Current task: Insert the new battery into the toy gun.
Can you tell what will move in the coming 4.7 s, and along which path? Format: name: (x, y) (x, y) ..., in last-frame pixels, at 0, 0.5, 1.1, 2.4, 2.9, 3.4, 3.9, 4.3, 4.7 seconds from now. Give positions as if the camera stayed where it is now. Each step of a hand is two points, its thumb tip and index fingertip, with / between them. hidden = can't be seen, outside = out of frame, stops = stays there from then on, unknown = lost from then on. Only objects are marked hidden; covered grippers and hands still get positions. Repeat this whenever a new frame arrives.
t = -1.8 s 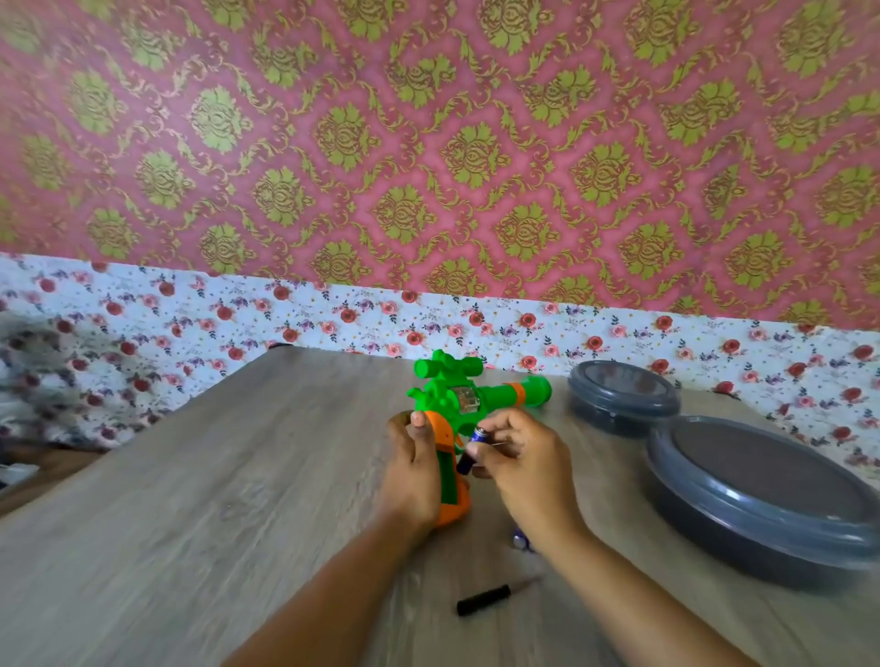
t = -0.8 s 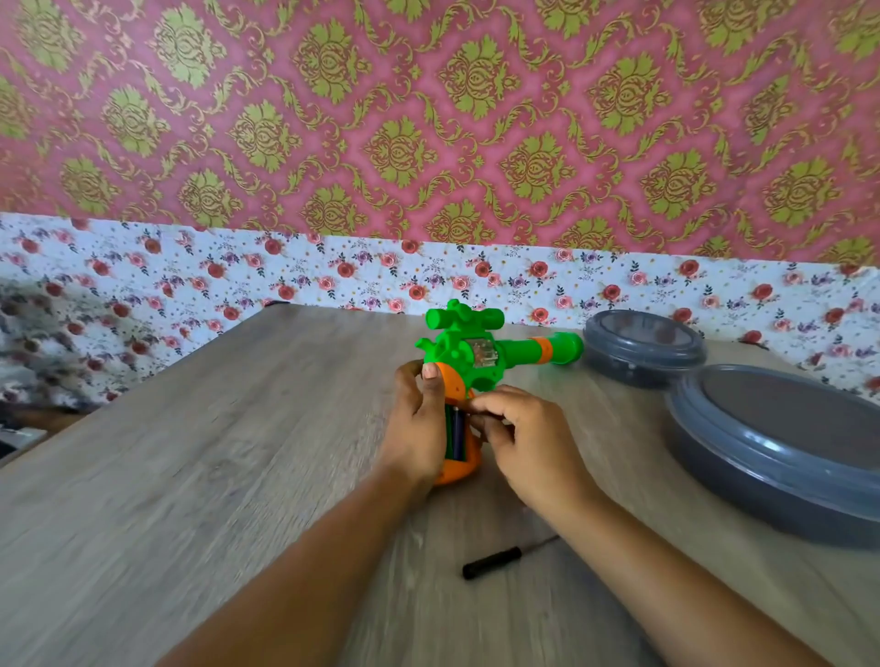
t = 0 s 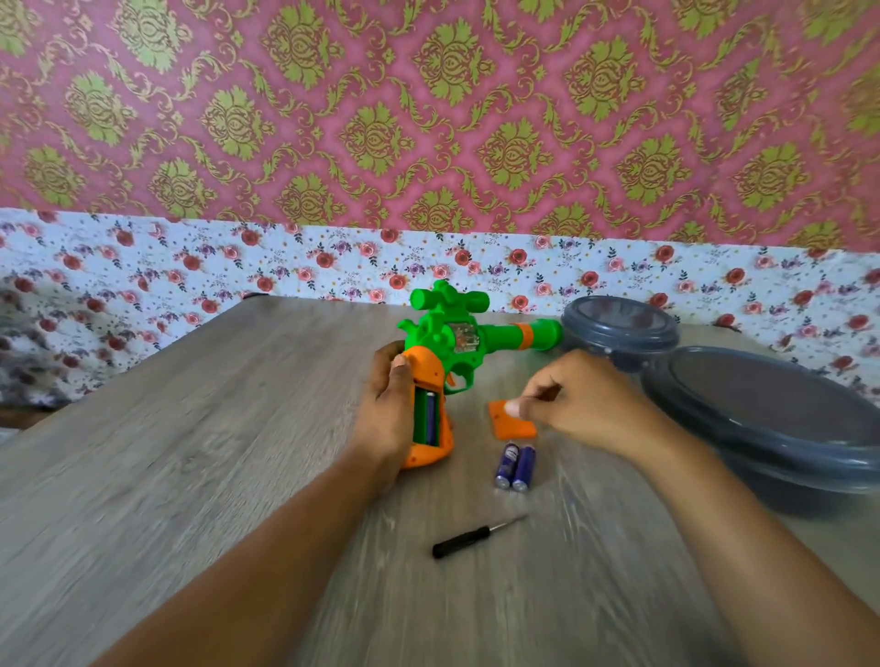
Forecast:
green and orange toy gun: (448, 347) (455, 349) (453, 350) (470, 351) (451, 357) stops
purple battery: (524, 468) (480, 448) (429, 424) hidden hidden hidden hidden hidden hidden
purple battery: (506, 465) (506, 465) hidden (509, 475) (515, 424) (449, 438) (445, 442) (437, 433) (438, 435)
left hand: (402, 350)/(420, 344) (385, 342)/(414, 331) (387, 339)/(430, 339) (452, 382)/(435, 333) (430, 383)/(427, 369) (446, 388)/(418, 366) (447, 395)/(423, 367) (436, 387)/(420, 370) (441, 390)/(423, 373)
right hand: (499, 406)/(518, 414) (482, 488)/(507, 446) (425, 447)/(417, 389) (492, 449)/(521, 438) (498, 444)/(509, 417) (443, 453)/(434, 410) (440, 454)/(438, 410) (430, 443)/(432, 412) (442, 440)/(436, 424)

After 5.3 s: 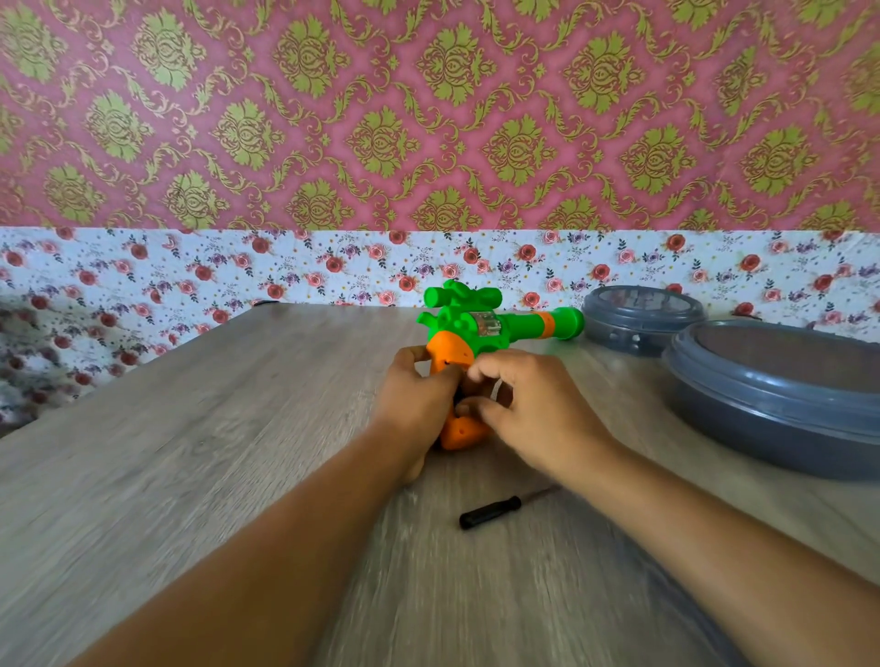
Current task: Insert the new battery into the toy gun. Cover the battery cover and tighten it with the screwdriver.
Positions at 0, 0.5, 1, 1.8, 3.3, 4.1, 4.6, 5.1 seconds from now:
orange battery cover: (529, 397) (529, 397) (529, 397) (529, 397) (460, 397) (460, 399) (463, 400) (474, 407)
tiny metal screw: hidden hidden hidden (541, 425) hidden (526, 425) (532, 426) (460, 374)
left hand: (455, 366)/(441, 350) (458, 365)/(435, 349) (452, 364)/(426, 345) (458, 356)/(432, 345) (434, 346)/(457, 335) (441, 339)/(436, 332) (445, 339)/(441, 330) (467, 341)/(461, 330)
right hand: (458, 404)/(460, 393) (471, 396)/(452, 399) (532, 415)/(517, 415) (538, 390)/(519, 372) (471, 401)/(441, 366) (515, 418)/(516, 416) (521, 414)/(527, 415) (455, 373)/(455, 374)

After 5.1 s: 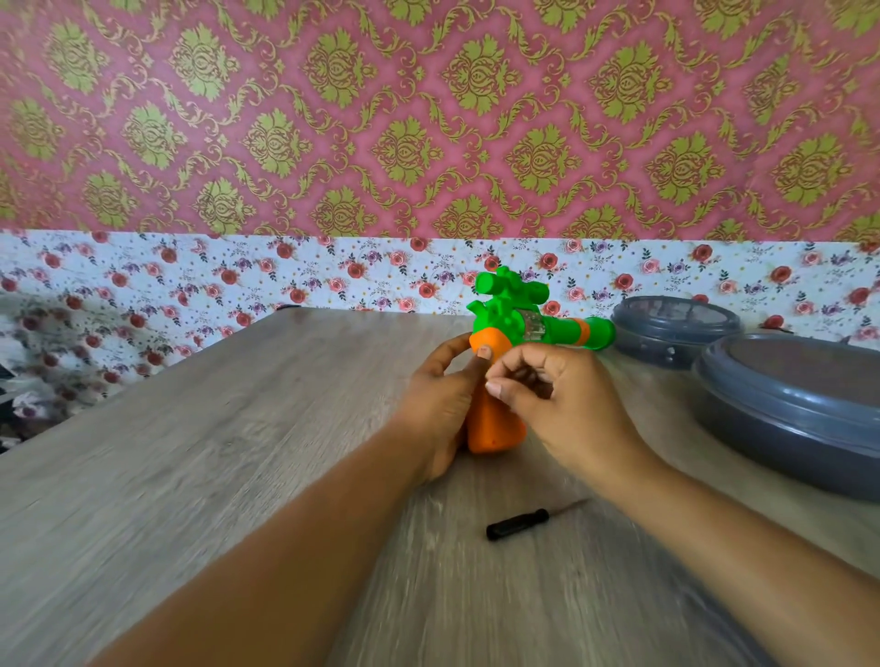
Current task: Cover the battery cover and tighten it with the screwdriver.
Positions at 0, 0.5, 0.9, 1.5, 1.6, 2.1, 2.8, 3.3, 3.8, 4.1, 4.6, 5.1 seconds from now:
small black-handled screwdriver: (532, 518) (532, 518) (532, 518) (532, 518) (532, 518) (532, 518) (529, 521) (515, 387) (541, 352) (541, 348) (536, 351) (532, 355)
right hand: (482, 381)/(482, 383) (494, 387)/(493, 390) (490, 388)/(493, 386) (485, 387)/(516, 397) (487, 390)/(514, 402) (491, 391)/(517, 398) (529, 532)/(516, 504) (510, 404)/(516, 401) (534, 355)/(537, 350) (532, 344)/(534, 345) (530, 349)/(526, 352) (525, 356)/(521, 358)

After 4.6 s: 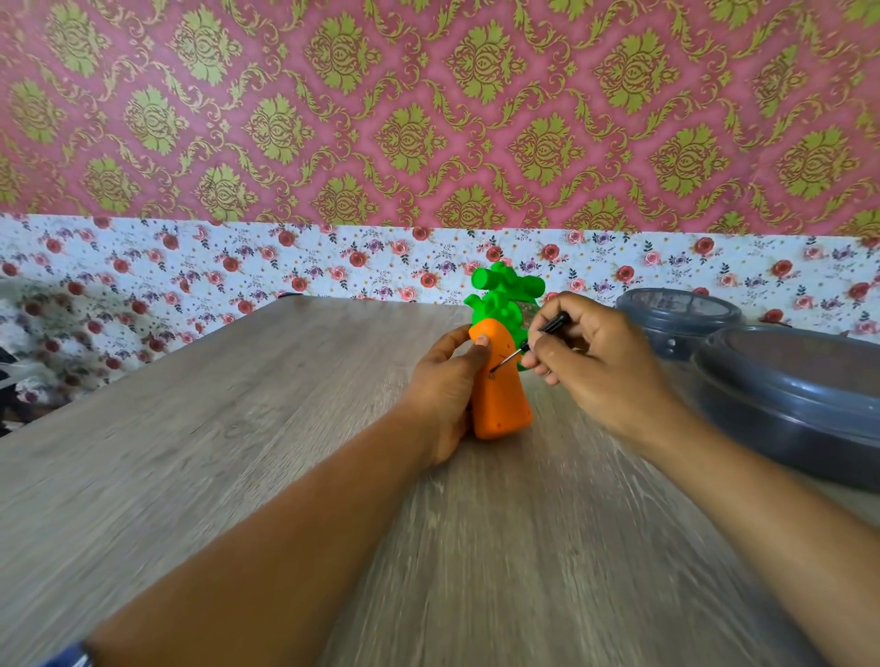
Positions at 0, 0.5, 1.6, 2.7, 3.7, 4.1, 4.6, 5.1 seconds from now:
orange battery cover: (505, 396) (504, 397) (484, 396) (476, 394) (478, 398) (479, 397) (480, 399) (471, 396)
small black-handled screwdriver: (538, 338) (533, 342) (513, 379) (506, 365) (508, 376) (511, 373) (518, 379) (508, 383)
tiny metal screw: (492, 371) (490, 375) (472, 375) (465, 373) (468, 375) (470, 376) (474, 377) (464, 375)
left hand: (487, 338)/(483, 328) (485, 339)/(483, 330) (453, 330)/(470, 318) (449, 331)/(464, 320) (452, 330)/(468, 319) (455, 330)/(469, 320) (459, 328)/(468, 314) (450, 323)/(457, 312)
right hand: (532, 336)/(527, 339) (526, 343)/(522, 345) (506, 354)/(562, 395) (485, 377)/(495, 353) (481, 371)/(517, 376) (492, 380)/(504, 366) (489, 385)/(500, 366) (490, 385)/(507, 379)

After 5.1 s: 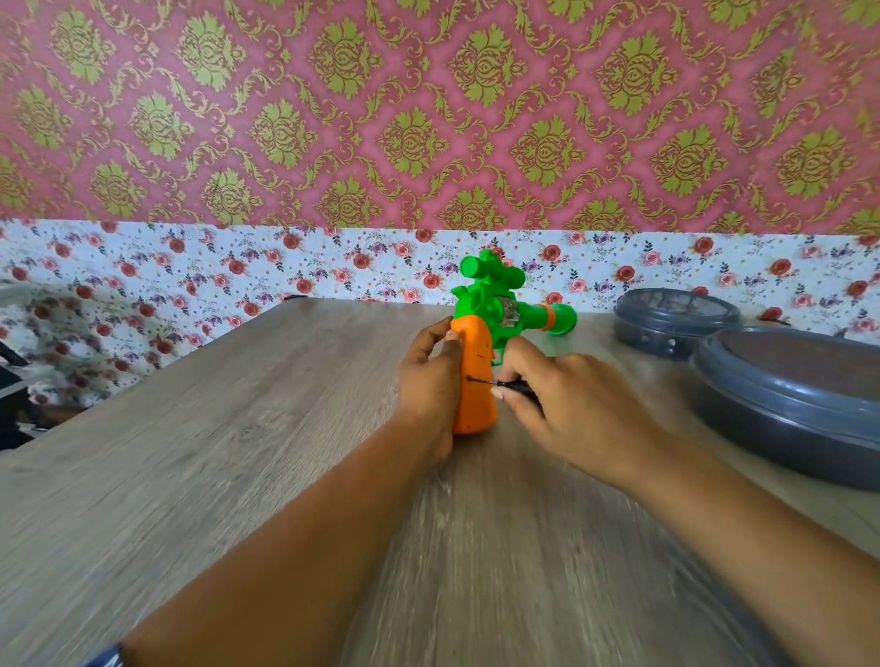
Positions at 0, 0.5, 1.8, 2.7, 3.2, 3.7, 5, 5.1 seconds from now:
small black-handled screwdriver: (512, 386) (511, 386) (512, 372) (516, 365) (522, 371) (504, 375) (524, 377) (525, 378)
left hand: (454, 328)/(461, 317) (459, 330)/(468, 320) (454, 327)/(459, 319) (460, 329)/(462, 318) (465, 329)/(470, 321) (461, 331)/(465, 323) (470, 322)/(474, 310) (474, 318)/(476, 309)
right hand: (494, 390)/(511, 384) (494, 395)/(491, 363) (490, 356)/(509, 367) (499, 368)/(497, 354) (492, 356)/(524, 381) (508, 376)/(494, 375) (495, 375)/(506, 385) (500, 376)/(512, 387)

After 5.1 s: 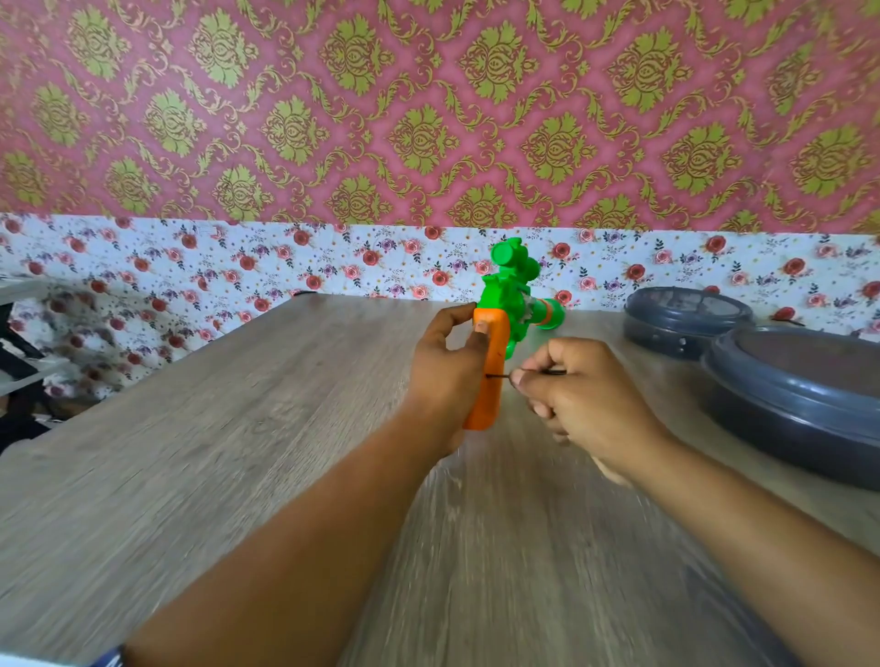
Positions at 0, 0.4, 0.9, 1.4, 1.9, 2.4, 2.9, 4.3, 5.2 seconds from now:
green and orange toy gun: (503, 308) (489, 301) (491, 302) (500, 306) (511, 313) (505, 310) (515, 314) (502, 317) (461, 343)
orange battery cover: (490, 395) (484, 388) (486, 388) (492, 396) (491, 404) (495, 400) (495, 407) (501, 404) (474, 411)
small black-handled screwdriver: (536, 374) (526, 372) (515, 376) (511, 378) (511, 389) (525, 380) (515, 392) (534, 368) (531, 402)
left hand: (486, 314)/(488, 305) (475, 312)/(479, 303) (476, 317)/(477, 306) (483, 328)/(486, 312) (492, 321)/(495, 311) (488, 327)/(493, 313) (506, 321)/(504, 315) (486, 331)/(494, 341) (455, 356)/(432, 391)
right hand: (512, 372)/(523, 383) (515, 375)/(513, 379) (503, 386)/(501, 376) (519, 378)/(524, 383) (507, 394)/(507, 394) (509, 376)/(518, 385) (510, 395)/(507, 394) (527, 377)/(545, 381) (492, 405)/(495, 406)

